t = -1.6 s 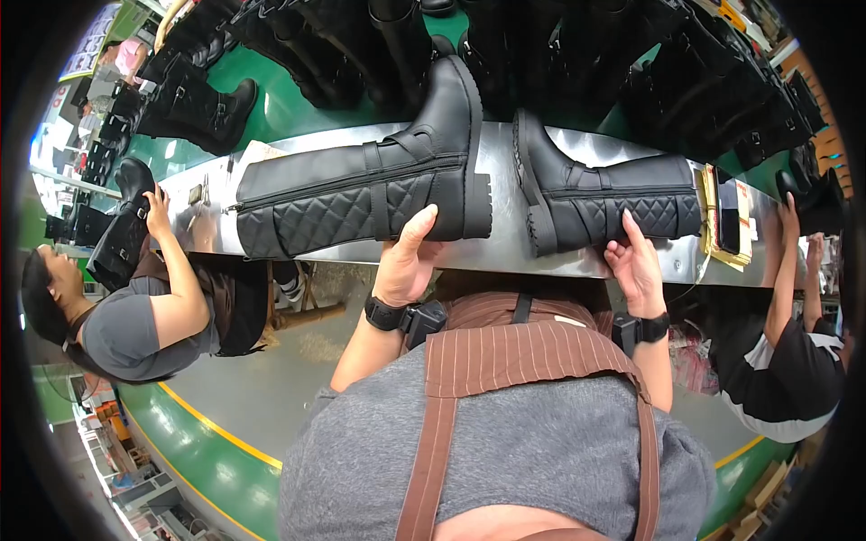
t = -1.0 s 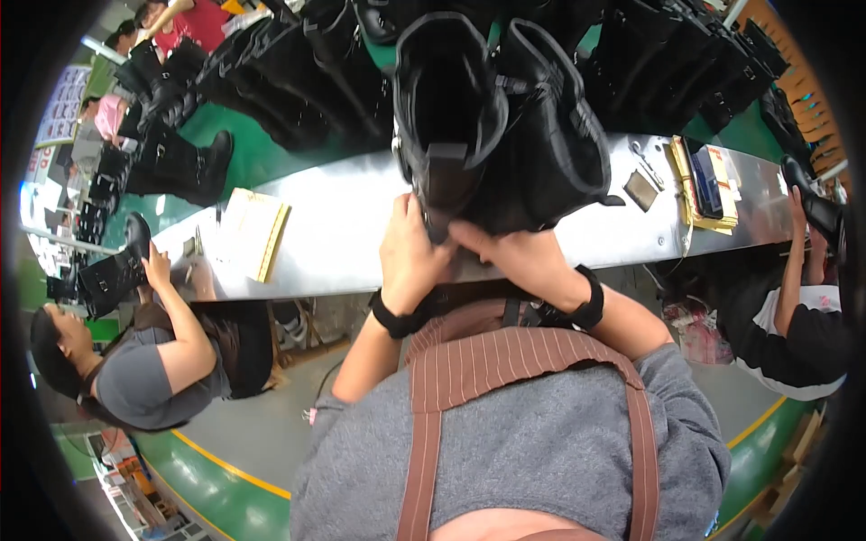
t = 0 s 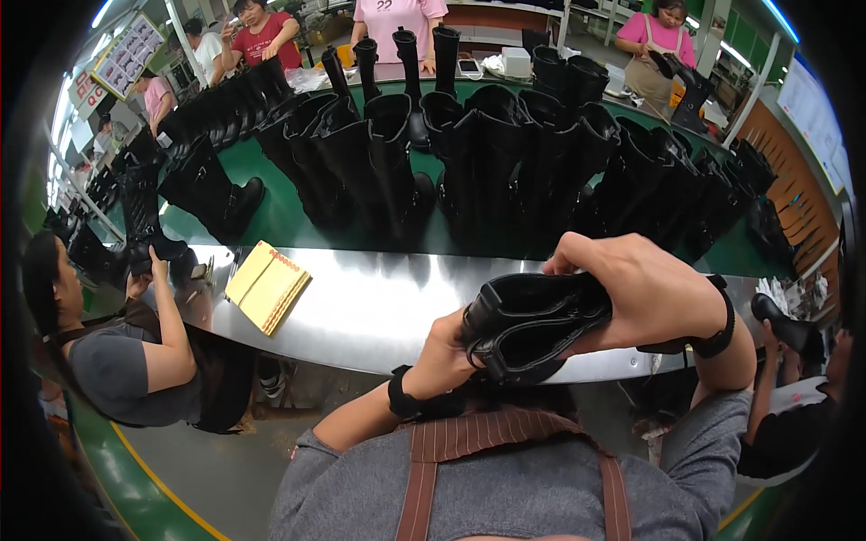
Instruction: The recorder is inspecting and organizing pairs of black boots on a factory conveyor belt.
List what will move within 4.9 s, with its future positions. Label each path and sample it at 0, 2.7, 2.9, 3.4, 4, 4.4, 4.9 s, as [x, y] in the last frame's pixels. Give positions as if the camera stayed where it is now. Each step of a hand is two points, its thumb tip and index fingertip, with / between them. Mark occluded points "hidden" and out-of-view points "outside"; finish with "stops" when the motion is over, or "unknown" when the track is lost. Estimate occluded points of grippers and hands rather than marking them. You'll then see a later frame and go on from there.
black quilted tall boot: [534, 348] [449, 42] [454, 61] [462, 60] [451, 77] [449, 79] [432, 61]
black quilted tall boot: [530, 298] [494, 53] [488, 68] [487, 65] [478, 84] [475, 86] [467, 62]
left hand: [513, 354]/[509, 305] [413, 266]/[419, 276] [417, 269]/[422, 279] [420, 276]/[424, 283] [410, 270]/[415, 276] stops
right hand: [565, 342]/[563, 273] [517, 24]/[535, 28] [518, 23]/[540, 30] [519, 25]/[537, 30] [494, 44]/[498, 30] [490, 40]/[489, 35] [488, 26]/[493, 28]

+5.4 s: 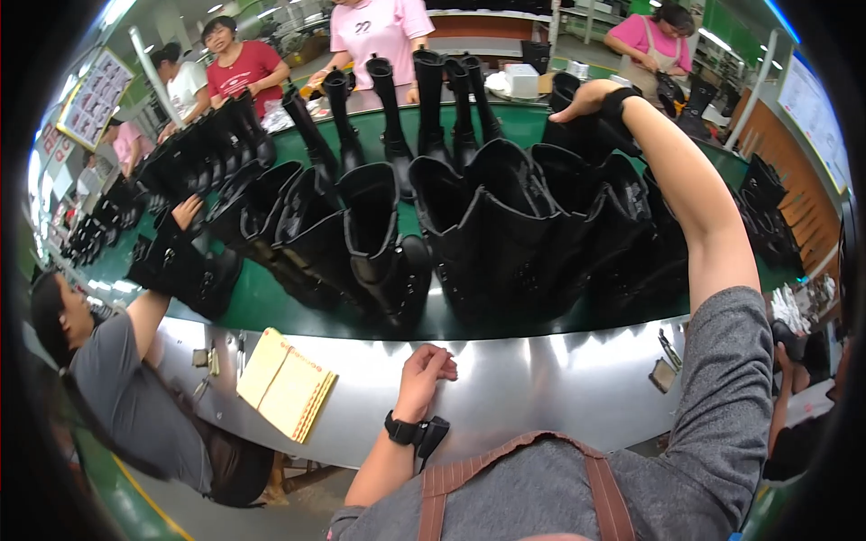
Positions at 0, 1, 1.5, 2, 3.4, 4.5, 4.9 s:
black quilted tall boot: [566, 119] [616, 85] [672, 155] [749, 381] [571, 352] [488, 401] [488, 408]
black quilted tall boot: [598, 135] [640, 116] [694, 220] [716, 461] [626, 369] [595, 351] [591, 342]
left hand: [444, 353]/[447, 357] [439, 346]/[444, 350] [442, 337]/[446, 340] [547, 492]/[534, 420] [557, 393]/[522, 361] [501, 430]/[464, 413] [493, 431]/[462, 416]
right hand: [553, 126]/[578, 108] [657, 35]/[673, 42] unknown

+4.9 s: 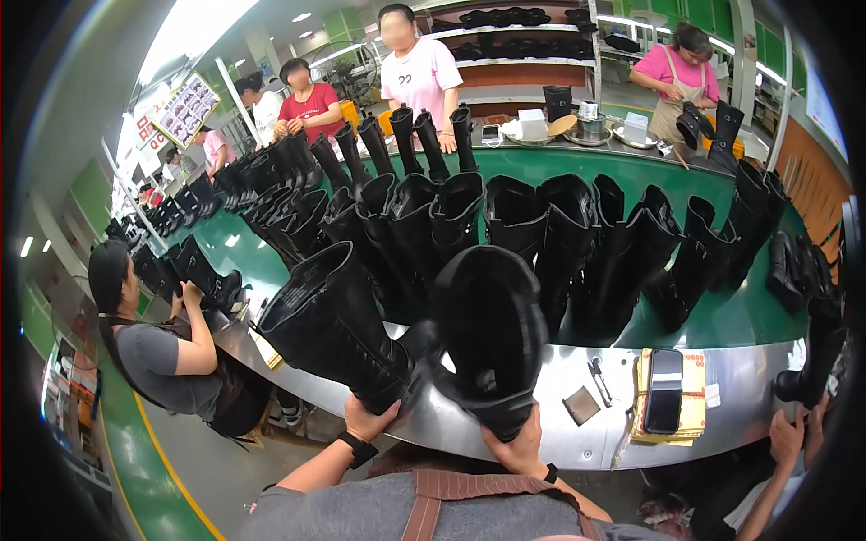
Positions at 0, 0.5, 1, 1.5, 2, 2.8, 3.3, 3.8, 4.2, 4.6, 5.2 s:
black quilted tall boot: [345, 335] [341, 334] [325, 322] [333, 315] [323, 333] [323, 333] [323, 333] [323, 333] [323, 333] [372, 317] [340, 350]
black quilted tall boot: [490, 345] [517, 344] [568, 359] [577, 369] [568, 355] [555, 344] [551, 346] [546, 345] [547, 344] [546, 340] [535, 405]
left hand: [398, 403]/[379, 382] [405, 403]/[386, 383] [408, 415]/[391, 381] [411, 418]/[396, 385] [383, 404]/[385, 364] [265, 314]/[209, 286] [283, 358]/[259, 363] [342, 394]/[324, 409] [308, 383]/[278, 373] [396, 407]/[358, 365] [389, 398]/[395, 377]
right hand: [487, 431]/[516, 393] [492, 425]/[517, 398] [504, 423]/[539, 403] [505, 425]/[535, 407] [501, 420]/[528, 407] [489, 421]/[520, 402] [489, 422]/[522, 405] [486, 421]/[521, 404] [491, 419]/[525, 405] [483, 425]/[529, 387] [473, 423]/[483, 401]

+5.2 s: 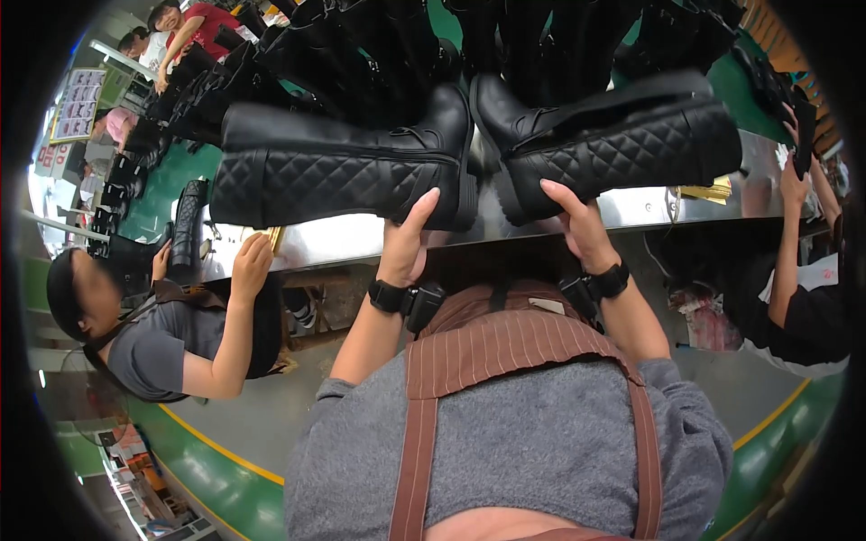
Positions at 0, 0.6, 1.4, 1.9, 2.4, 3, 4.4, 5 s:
black quilted tall boot: [352, 169] [316, 163] [362, 124] [362, 124] [362, 124] [362, 124] [368, 212] [539, 263]
black quilted tall boot: [602, 149] [626, 102] [608, 114] [600, 109] [601, 104] [590, 106] [621, 193] [613, 174]
left hand: [436, 196]/[430, 174] [424, 193]/[412, 172] [413, 211]/[347, 205] [538, 175]/[538, 174] [554, 129]/[557, 152] [437, 247]/[427, 257] [471, 206]/[464, 182] [453, 197]/[431, 140]
right hand: [544, 186]/[541, 163] [566, 171]/[571, 158] [580, 223]/[609, 231] [553, 204]/[575, 166] [557, 195]/[567, 171] [549, 207]/[562, 168] [512, 201]/[508, 180] [565, 133]/[531, 129]

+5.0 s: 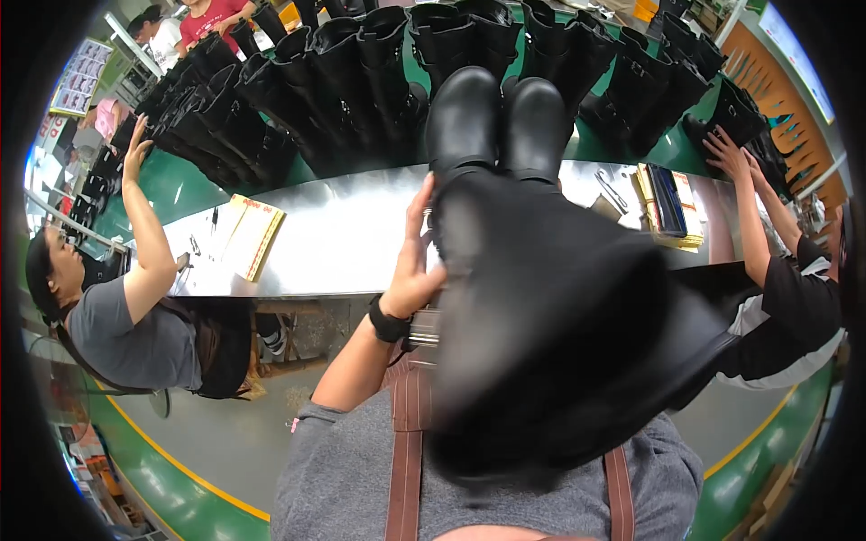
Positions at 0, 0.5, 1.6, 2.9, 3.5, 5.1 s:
black quilted tall boot: [528, 304] [556, 219] [399, 104] [496, 172] [496, 65] outside
black quilted tall boot: [595, 223] [706, 180] [511, 91] [564, 195] [480, 167] outside
left hand: [451, 238]/[435, 181] [414, 201]/[463, 199] [374, 216]/[404, 192] [447, 244]/[481, 242] [467, 208]/[426, 145] [332, 206]/[339, 201]
right hand: [554, 183]/[522, 177] [578, 200]/[535, 188] [552, 203]/[518, 187] [522, 234]/[513, 179] [500, 233]/[510, 158] outside

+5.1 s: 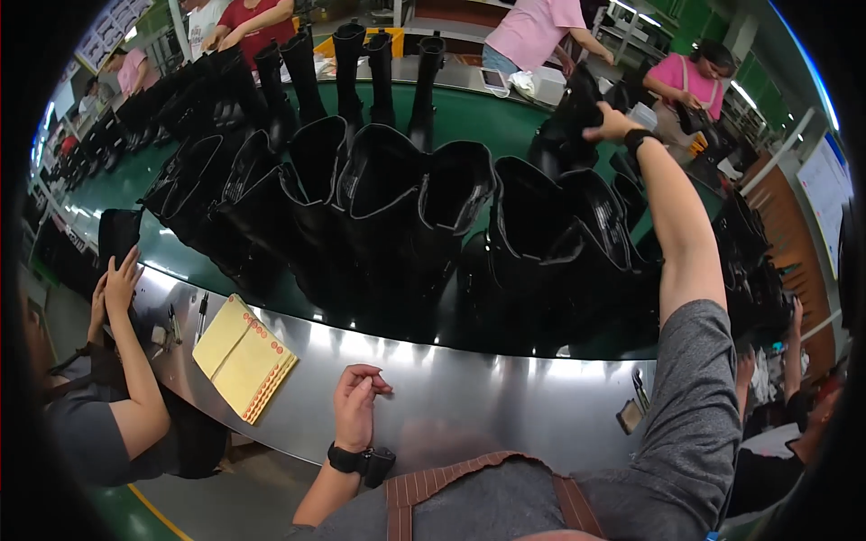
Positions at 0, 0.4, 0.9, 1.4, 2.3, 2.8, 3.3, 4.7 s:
black quilted tall boot: [562, 128] [573, 104] stops
black quilted tall boot: [595, 115] [596, 122] [619, 127] stops
right hand: [594, 115]/[610, 93] [612, 103]/[614, 80] [612, 408]/[616, 405] [527, 458]/[527, 452] [521, 437]/[517, 434] [530, 419]/[526, 416] [520, 409]/[517, 406] [553, 309]/[586, 284]

